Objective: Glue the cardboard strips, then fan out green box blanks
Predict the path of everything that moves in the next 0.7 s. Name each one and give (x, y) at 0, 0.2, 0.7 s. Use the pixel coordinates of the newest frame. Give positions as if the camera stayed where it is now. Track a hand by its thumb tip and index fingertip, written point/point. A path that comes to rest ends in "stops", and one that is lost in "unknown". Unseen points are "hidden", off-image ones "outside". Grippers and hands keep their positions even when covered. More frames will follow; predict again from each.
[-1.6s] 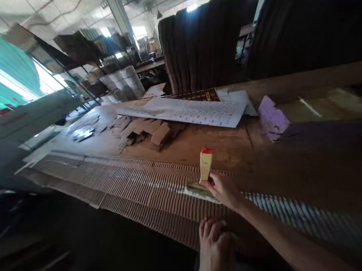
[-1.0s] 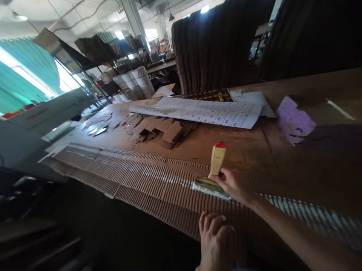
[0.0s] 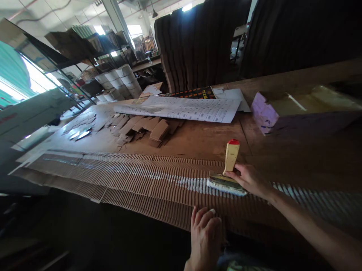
wide glue brush with red-tipped yellow handle: (228, 170) (232, 175) (266, 172)
left hand: (214, 222)/(222, 222) (221, 224)/(231, 225) (223, 221)/(231, 221)
right hand: (223, 171)/(223, 175) (231, 175)/(230, 178) (259, 173)/(257, 176)

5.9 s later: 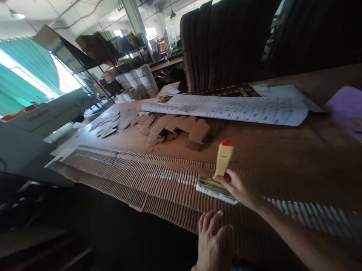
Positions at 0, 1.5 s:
wide glue brush with red-tipped yellow handle: (220, 174) (274, 181)
left hand: (227, 231)/(233, 230) (235, 237)/(245, 237)
right hand: (217, 175)/(218, 179) (265, 182)/(264, 187)

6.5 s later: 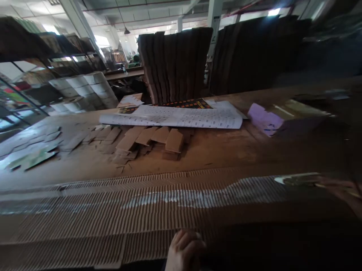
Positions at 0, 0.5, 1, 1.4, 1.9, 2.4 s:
wide glue brush with red-tipped yellow handle: hidden hidden hidden (149, 190) (172, 182) (189, 181)
left hand: (198, 245)/(204, 247) (149, 243)/(157, 243) (144, 240)/(149, 238) (147, 245)/(152, 243) (144, 242)/(151, 240) (157, 244)/(166, 242)

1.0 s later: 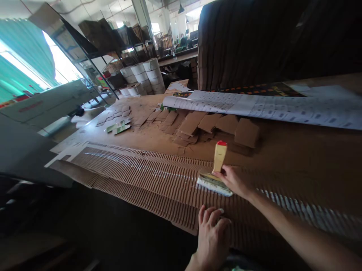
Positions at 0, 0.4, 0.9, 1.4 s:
wide glue brush with red-tipped yellow handle: hidden (230, 177) (263, 177) (292, 183)
left hand: (224, 223)/(231, 223) (228, 229)/(234, 230) (224, 224)/(232, 226) (242, 234)/(252, 237)

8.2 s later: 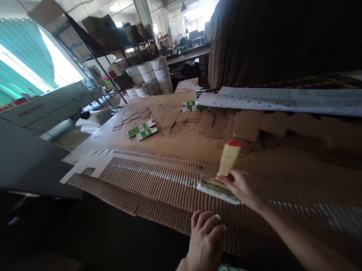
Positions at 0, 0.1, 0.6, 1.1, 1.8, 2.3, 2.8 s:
wide glue brush with red-tipped yellow handle: (223, 174) (201, 176) (236, 183) (279, 181) (342, 200) outside outside
left hand: (222, 232)/(227, 231) (218, 232)/(222, 232) (235, 241)/(240, 241) (245, 242)/(255, 241) (254, 241)/(263, 237) (251, 240)/(259, 237) (263, 242)/(275, 248)
right hand: (208, 175)/(210, 179) (197, 176)/(199, 180) (234, 181)/(236, 185) (273, 183)/(270, 187) (342, 200)/(328, 201) outside (351, 223)/(338, 213)

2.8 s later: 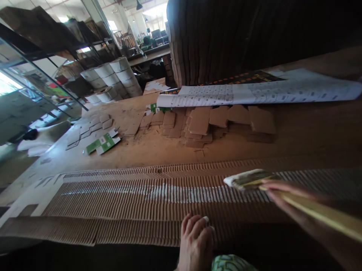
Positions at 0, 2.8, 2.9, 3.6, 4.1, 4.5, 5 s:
wide glue brush with red-tipped yellow handle: (277, 192) (311, 168) (296, 167) (301, 162) (126, 180) (138, 174) (143, 182)
left hand: (205, 231)/(215, 232) (215, 231)/(222, 230) (215, 231)/(222, 230) (229, 238)/(234, 239) (123, 228)/(130, 222) (121, 231)/(127, 226) (128, 229)/(135, 225)
right hand: (253, 195)/(247, 189) (304, 169)/(297, 172) (289, 169)/(284, 171) (288, 163)/(285, 164) (122, 184)/(127, 185) (129, 177)/(138, 180) (138, 185)/(143, 185)

